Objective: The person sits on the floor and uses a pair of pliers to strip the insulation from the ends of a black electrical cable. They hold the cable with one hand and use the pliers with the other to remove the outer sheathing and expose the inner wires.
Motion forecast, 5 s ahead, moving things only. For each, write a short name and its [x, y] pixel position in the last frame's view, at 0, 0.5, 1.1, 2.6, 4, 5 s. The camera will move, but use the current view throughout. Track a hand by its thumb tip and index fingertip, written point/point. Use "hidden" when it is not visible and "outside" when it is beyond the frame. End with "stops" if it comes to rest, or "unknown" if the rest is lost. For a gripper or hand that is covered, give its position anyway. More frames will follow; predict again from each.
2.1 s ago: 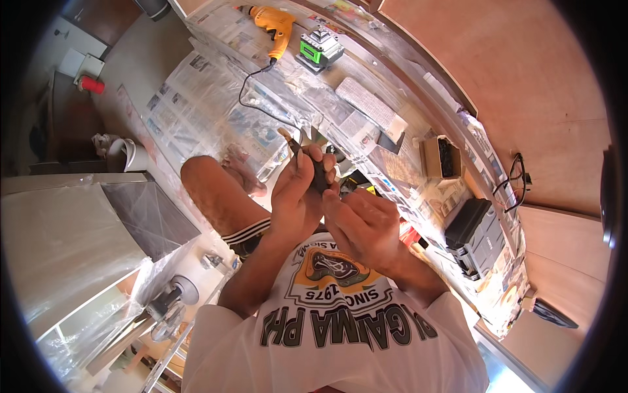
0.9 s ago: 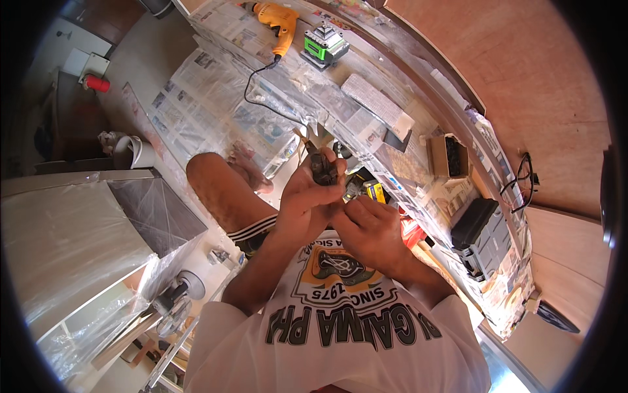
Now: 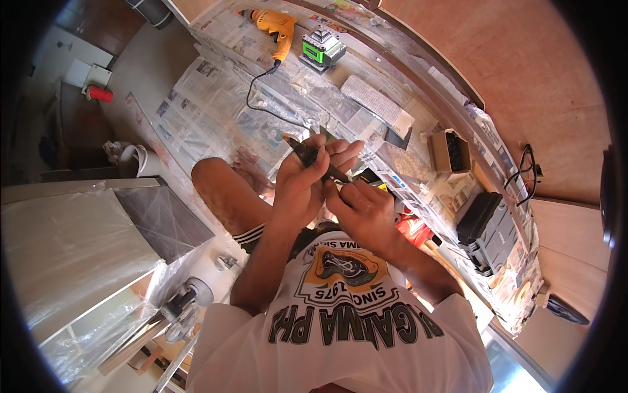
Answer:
black-wrapped connector on a tan cable: [308, 155] [312, 149] [309, 150] [301, 149] [316, 156] [326, 167]
black rubber strip: [338, 175] [347, 160] [333, 174] [312, 163] [352, 140] [363, 144]
left hand: [328, 151]/[331, 143] [322, 152]/[339, 133] [299, 141]/[322, 129] [287, 141]/[297, 148] [304, 144]/[307, 154] [326, 181]/[320, 154]
right hand: [340, 200]/[330, 192] [350, 184]/[340, 167] [350, 195]/[346, 180] [317, 172]/[325, 166] [331, 139]/[329, 136] [361, 143]/[368, 135]

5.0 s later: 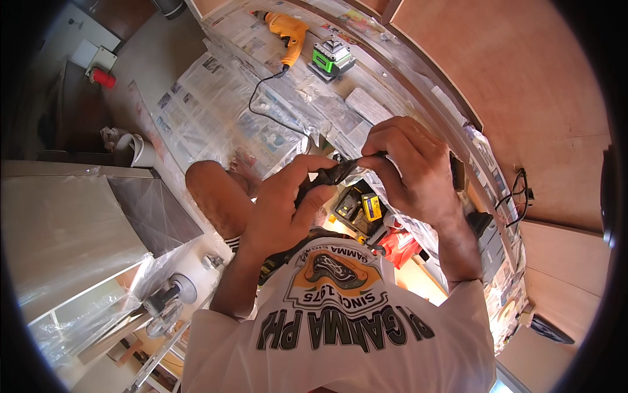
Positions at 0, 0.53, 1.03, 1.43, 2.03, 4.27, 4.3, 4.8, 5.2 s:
black-wrapped connector on a tan cable: [330, 177] [322, 182] [321, 180] [328, 189] [337, 204] [322, 192] [323, 191] [325, 184] [320, 184]
black rubber strip: [369, 158] [373, 167] [358, 184] [370, 190] [339, 187] [338, 195] [349, 190] [346, 183] [342, 181]
left hand: [328, 191]/[325, 163] [333, 193]/[320, 163] [320, 190]/[313, 164] [317, 197]/[318, 177] [317, 209]/[325, 209] [333, 203]/[324, 175] [335, 202]/[324, 174] [339, 196]/[322, 173] [333, 196]/[319, 171]
right hand: [367, 157]/[376, 150] [372, 169]/[382, 161] [374, 179]/[386, 177] [377, 187]/[391, 185] [345, 178]/[349, 174] [338, 188]/[342, 192] [337, 188]/[342, 189] [345, 190]/[351, 187] [348, 189]/[354, 190]

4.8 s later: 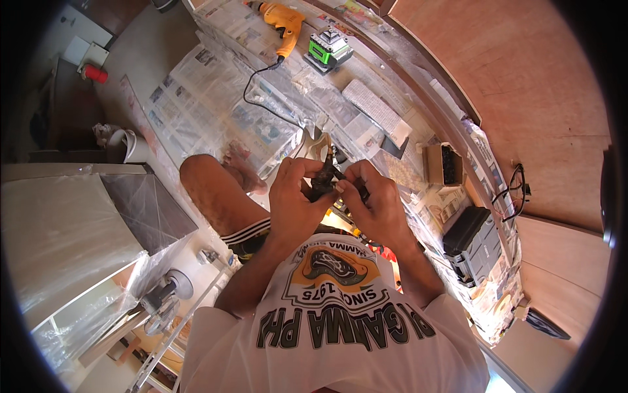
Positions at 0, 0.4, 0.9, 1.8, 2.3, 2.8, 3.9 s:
black-wrapped connector on a tan cable: [323, 180] [318, 180] [314, 179] [313, 196] [284, 170] [288, 175] [323, 203]
black rubber strip: [345, 179] [341, 177] [342, 181] [327, 171] [396, 156] [312, 197] [347, 191]
left hand: [337, 191]/[320, 168] [331, 192]/[318, 166] [330, 194]/[321, 161] [321, 209]/[319, 184] [302, 181]/[293, 156] [292, 192]/[297, 156] [315, 218]/[325, 192]
right hand: [344, 186]/[350, 182] [347, 186]/[353, 186] [349, 186]/[354, 188] [336, 170]/[325, 148] [397, 216]/[405, 168] [381, 194]/[377, 192] [352, 197]/[356, 189]

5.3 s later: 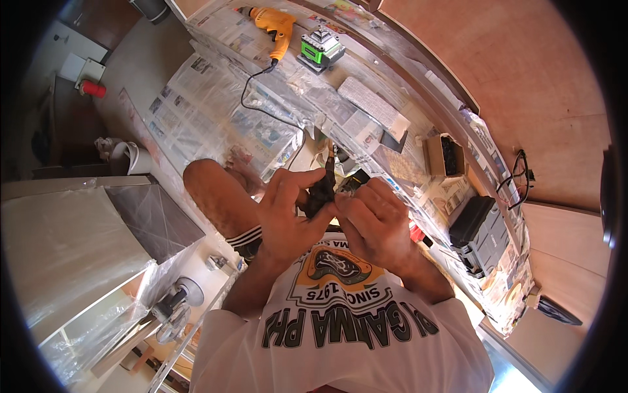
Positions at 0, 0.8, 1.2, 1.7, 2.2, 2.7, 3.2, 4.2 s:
black-wrapped connector on a tan cable: [321, 193] [310, 200] [307, 201] [320, 208] [309, 205] [307, 193] [327, 184] [335, 198]
black rubber strip: [336, 201] [335, 206] [333, 207] [344, 187] [335, 184] [335, 199] [352, 185] [353, 214]
left hand: [332, 203]/[317, 172] [327, 198]/[313, 185] [332, 202]/[307, 184] [346, 218]/[323, 183] [337, 220]/[306, 174] [331, 212]/[304, 155] [316, 192]/[331, 166] [334, 216]/[337, 179]
right hand: [340, 211]/[339, 201] [339, 214]/[347, 214] [342, 214]/[340, 216] [362, 182]/[363, 182] [357, 190]/[357, 181] [352, 213]/[347, 204] [354, 192]/[355, 188] [350, 198]/[345, 188]

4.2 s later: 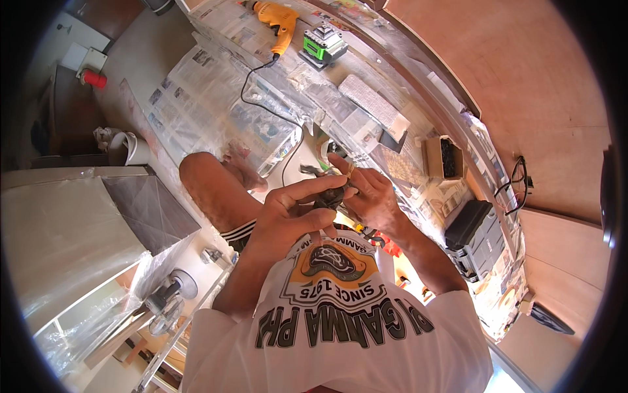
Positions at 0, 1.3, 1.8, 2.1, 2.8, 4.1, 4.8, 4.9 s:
black-wrapped connector on a tan cable: [331, 196] [299, 178] [291, 157] [290, 151] [302, 154] [303, 164] [297, 155] [302, 157]
black rubber strip: [348, 213] [370, 149] [320, 161] [310, 147] [331, 168] [332, 181] [337, 166] [335, 168]
left hand: [329, 214]/[334, 178] [313, 186]/[304, 163] [303, 169]/[292, 140] [301, 165]/[289, 142] [306, 167]/[293, 131] [286, 161]/[299, 135] [286, 166]/[293, 145] [289, 167]/[296, 149]
right hand: [347, 197]/[342, 187] [411, 168]/[396, 140] [339, 153]/[338, 133] [309, 152]/[312, 143] [314, 166]/[316, 168] [327, 181]/[330, 178] [353, 170]/[350, 170] [349, 171]/[347, 172]

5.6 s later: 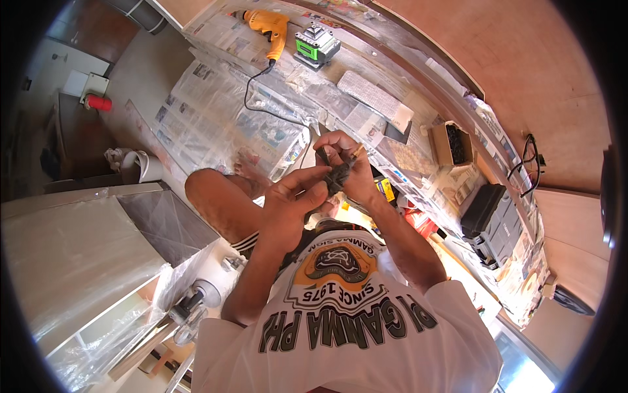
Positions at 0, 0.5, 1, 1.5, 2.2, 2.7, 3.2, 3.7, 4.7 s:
black-wrapped connector on a tan cable: [337, 177] [335, 186] [333, 195] [289, 158] [301, 162] [309, 160] [335, 188] [333, 189] [326, 199]
black rubber strip: [324, 157] [321, 171] [319, 174] [330, 190] [320, 171] [329, 170] [342, 175] [321, 173] [320, 170]
left hand: [322, 187]/[322, 167] [323, 199]/[326, 183] [330, 207]/[327, 186] [292, 171]/[287, 149] [311, 173]/[297, 151] [308, 181]/[296, 154] [327, 208]/[323, 177] [327, 214]/[323, 187] [323, 214]/[314, 200]
right hand: [322, 149]/[315, 149] [343, 180]/[332, 164] [318, 168]/[310, 149] [404, 208]/[359, 188] [323, 183]/[332, 178] [339, 174]/[346, 174] [336, 175]/[333, 166] [333, 179]/[326, 162] [328, 181]/[335, 181]

